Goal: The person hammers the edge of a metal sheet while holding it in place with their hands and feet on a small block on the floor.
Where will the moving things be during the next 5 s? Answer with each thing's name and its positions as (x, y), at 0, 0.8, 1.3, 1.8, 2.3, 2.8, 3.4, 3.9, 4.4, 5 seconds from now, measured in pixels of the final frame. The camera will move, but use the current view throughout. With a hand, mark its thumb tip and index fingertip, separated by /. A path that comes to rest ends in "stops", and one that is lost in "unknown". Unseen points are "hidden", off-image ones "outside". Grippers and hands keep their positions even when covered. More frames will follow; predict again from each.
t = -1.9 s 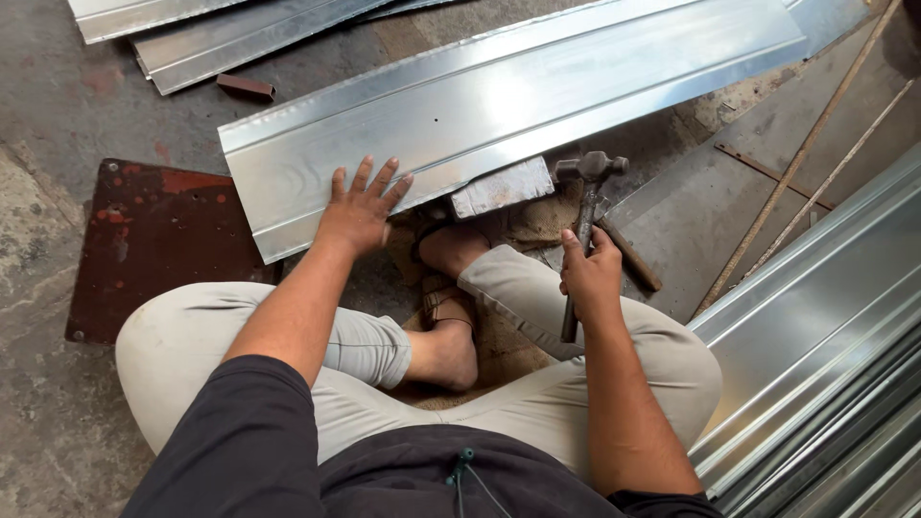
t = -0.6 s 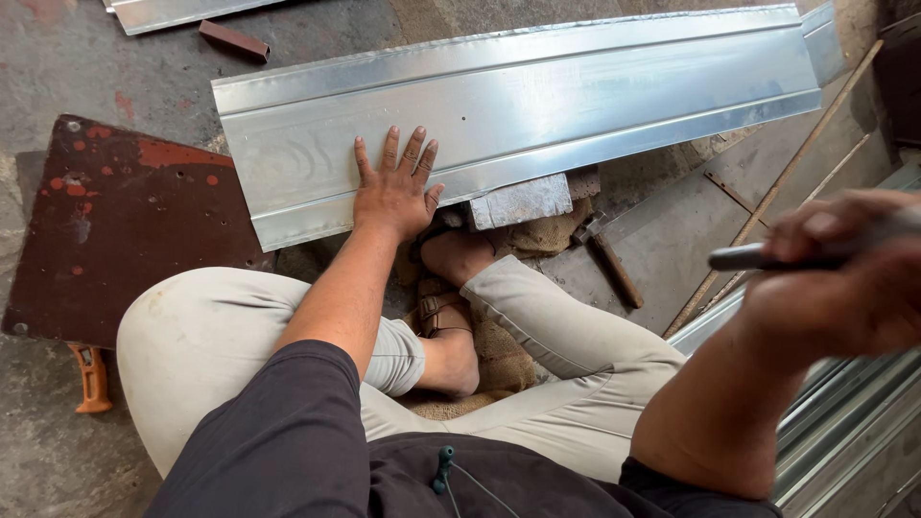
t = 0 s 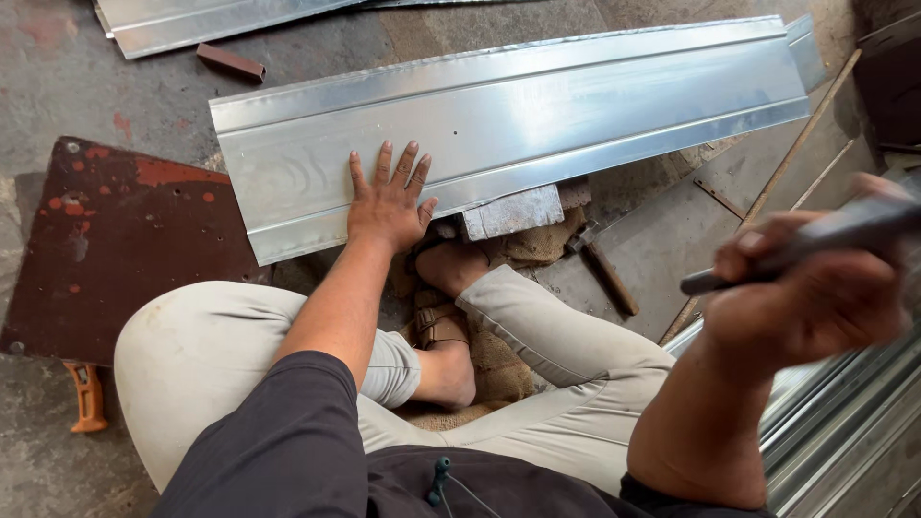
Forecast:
ball-peen hammer: (849, 230) (577, 231) (810, 246) (890, 276) (866, 222) (843, 166) (822, 184) (603, 198) (850, 329) (674, 277)
long ribbed metal sheet: (511, 127) (516, 130) (513, 128) (509, 134) (507, 131) (502, 138) (493, 141) (495, 136) (504, 129) (503, 135)
left hand: (433, 200)/(426, 158) (434, 203)/(427, 161) (430, 202)/(424, 160) (428, 207)/(420, 164) (427, 208)/(419, 166) (428, 234)/(423, 179) (378, 217)/(408, 188) (385, 222)/(415, 186) (397, 225)/(431, 182) (394, 231)/(426, 186)
right hand: (805, 268)/(801, 214) (574, 259)/(587, 232) (708, 252)/(695, 235) (781, 288)/(833, 237) (771, 261)/(813, 217) (763, 230)/(798, 196) (744, 257)/(765, 223) (595, 241)/(601, 220) (832, 358)/(792, 307) (610, 280)/(625, 247)

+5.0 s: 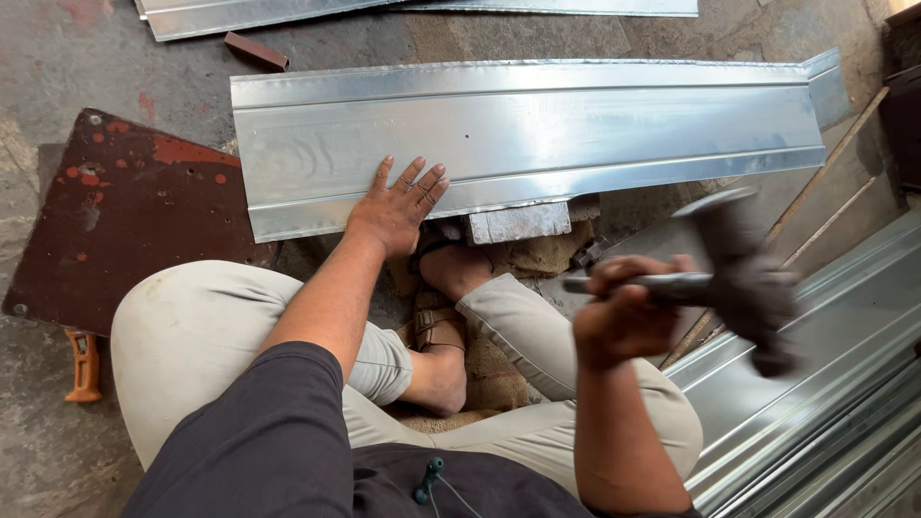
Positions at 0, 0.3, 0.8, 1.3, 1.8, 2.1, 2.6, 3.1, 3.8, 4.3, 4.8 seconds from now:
ball-peen hammer: (684, 288) (555, 215) (540, 219) (527, 221) (526, 234) (710, 249) (678, 210) (605, 195) (703, 234) (655, 205) (666, 194)
right hand: (618, 285)/(636, 254) (547, 244)/(560, 219) (536, 244)/(551, 222) (531, 240)/(542, 220) (542, 253)/(554, 231) (657, 291)/(678, 248) (650, 256)/(655, 222) (601, 241)/(610, 216) (659, 267)/(664, 235) (625, 251)/(636, 220) (639, 236)/(646, 213)

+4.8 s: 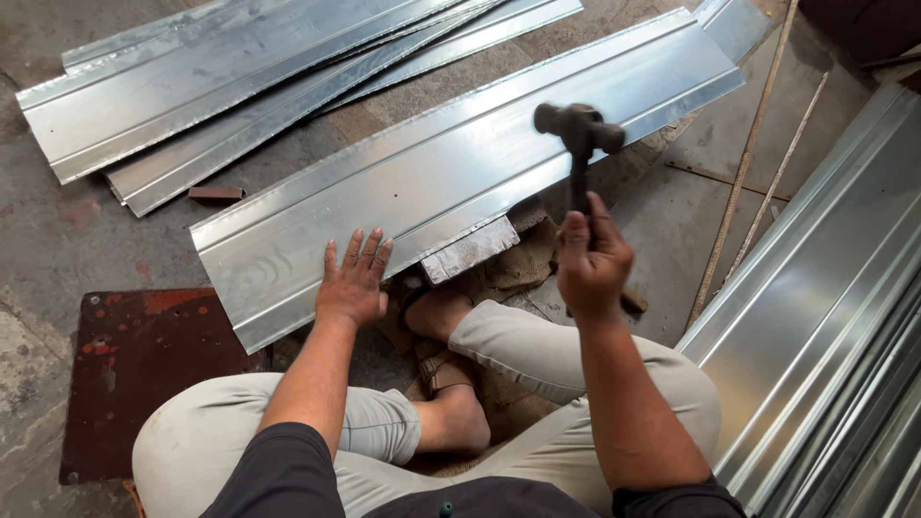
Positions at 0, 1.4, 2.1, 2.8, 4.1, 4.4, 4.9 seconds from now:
ball-peen hammer: (578, 180) (485, 246) (500, 242) (508, 250) (722, 324) (504, 244) (467, 272)
long ribbed metal sheet: (460, 173) (464, 167) (438, 185) (388, 195) (386, 211) stops
left hand: (381, 295)/(388, 240) (385, 243)/(382, 236) (417, 111)/(373, 119) (288, 170)/(242, 189) (384, 146)/(336, 162) (380, 144)/(331, 164) (377, 147)/(331, 169)
right hand: (569, 225)/(571, 202) (490, 268)/(494, 238) (502, 264)/(508, 241) (504, 269)/(510, 251) (668, 319)/(658, 281) (508, 268)/(514, 250) (489, 291)/(491, 268)

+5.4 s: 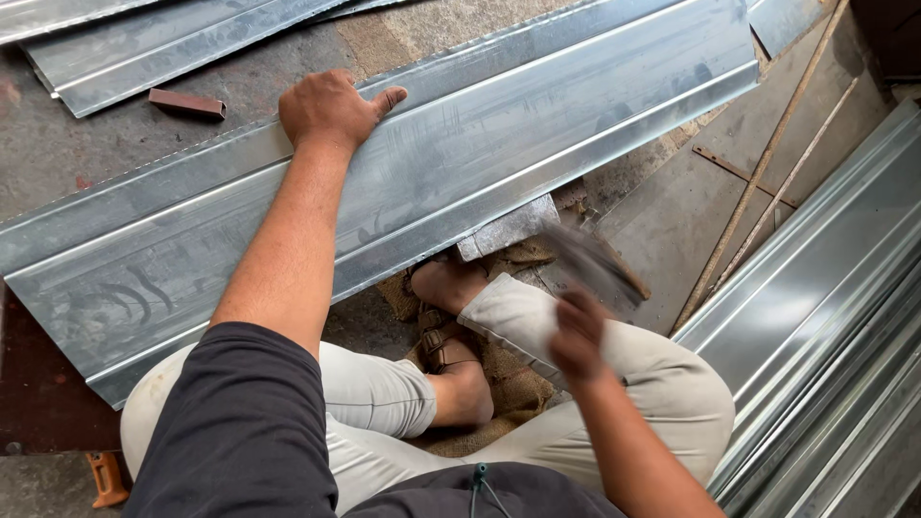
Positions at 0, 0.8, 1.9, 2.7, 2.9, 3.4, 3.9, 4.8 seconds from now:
ball-peen hammer: (583, 288) (677, 210) (630, 205) (852, 382) (547, 245) (632, 265) (840, 344) (598, 225)
long ribbed metal sheet: (403, 180) (395, 184) (387, 190) (382, 190) (369, 201) (372, 201) (370, 202) (363, 215)
left hand: (408, 100)/(348, 119) (395, 104)/(335, 118) (379, 111)/(320, 123) (359, 111)/(304, 115) (354, 115)/(299, 115) (350, 116)/(297, 125) (345, 120)/(295, 132) (332, 136)/(284, 123)
right hand: (568, 295)/(568, 273) (680, 285)/(670, 252) (625, 267)/(637, 244) (728, 339)/(736, 297) (558, 269)/(556, 266) (603, 281)/(603, 267) (658, 284)/(663, 265) (595, 256)/(588, 252)

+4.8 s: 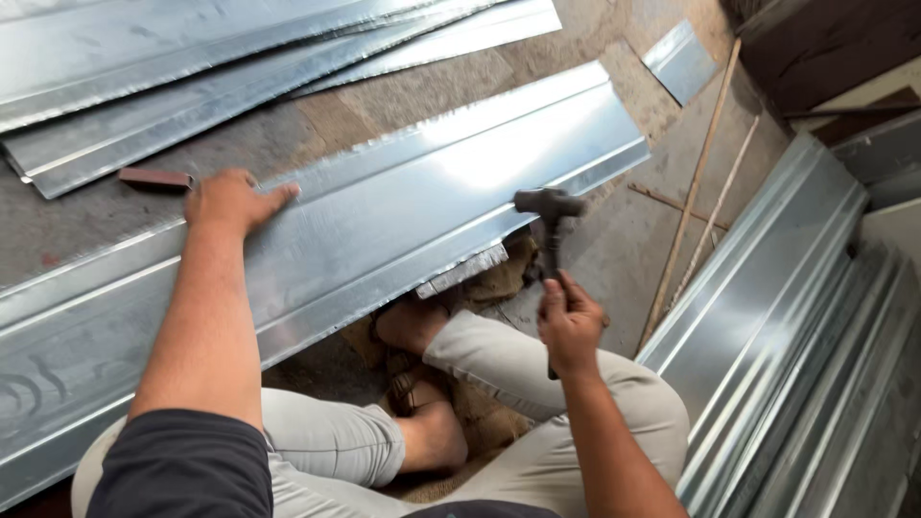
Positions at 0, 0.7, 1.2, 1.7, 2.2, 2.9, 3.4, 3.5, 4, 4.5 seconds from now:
ball-peen hammer: (551, 252) (788, 323) (474, 304) (465, 295) (604, 343) (472, 283) (507, 281) (487, 270) (468, 283) (516, 292)
long ribbed metal sheet: (331, 262) (354, 237) (357, 233) (347, 232) (363, 226) (356, 225) (358, 217) (352, 220) stops
left hand: (296, 189)/(250, 181) (316, 166)/(263, 186) (324, 159)/(278, 184) (311, 159)/(267, 187) (301, 156)/(261, 183) (287, 156)/(248, 184) (274, 153)/(234, 179) (268, 152)/(228, 174) (260, 163)/(220, 180) (249, 167)/(210, 200)
right hand: (552, 281)/(546, 278) (749, 330)/(724, 317) (483, 327)/(486, 312) (489, 314)/(490, 301) (535, 311)/(542, 302) (486, 305)/(486, 299) (497, 302)/(500, 287) (495, 290)/(496, 282) (483, 292)/(478, 292) (548, 302)/(560, 293)

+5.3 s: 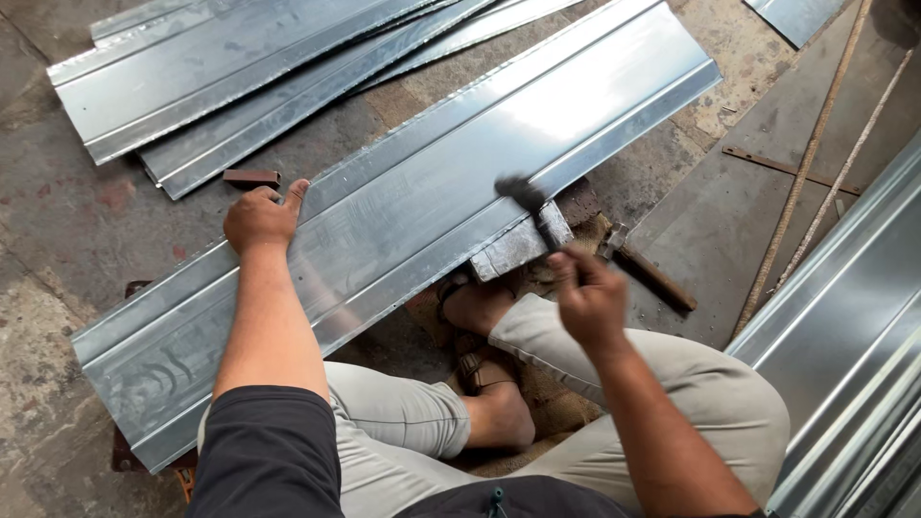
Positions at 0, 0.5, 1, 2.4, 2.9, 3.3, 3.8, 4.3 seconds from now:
ball-peen hammer: (547, 233) (533, 252) (529, 260) (666, 202) (550, 249) (561, 253) (816, 366) (792, 238)
long ribbed metal sheet: (403, 216) (396, 227) (392, 224) (385, 228) (384, 235) (385, 246) (392, 251) (382, 255)
left hand: (309, 187)/(280, 207) (304, 191)/(276, 206) (302, 195)/(271, 215) (300, 200)/(269, 217) (300, 194)/(275, 220) (385, 151)/(354, 161) (375, 160)/(340, 169) (363, 165)/(329, 176)
right hand: (555, 257)/(551, 257) (543, 268)/(548, 262) (531, 276)/(541, 267) (660, 255)/(654, 227) (556, 269)/(562, 256) (564, 268)/(560, 283) (757, 366)/(734, 306) (737, 278)/(711, 260)

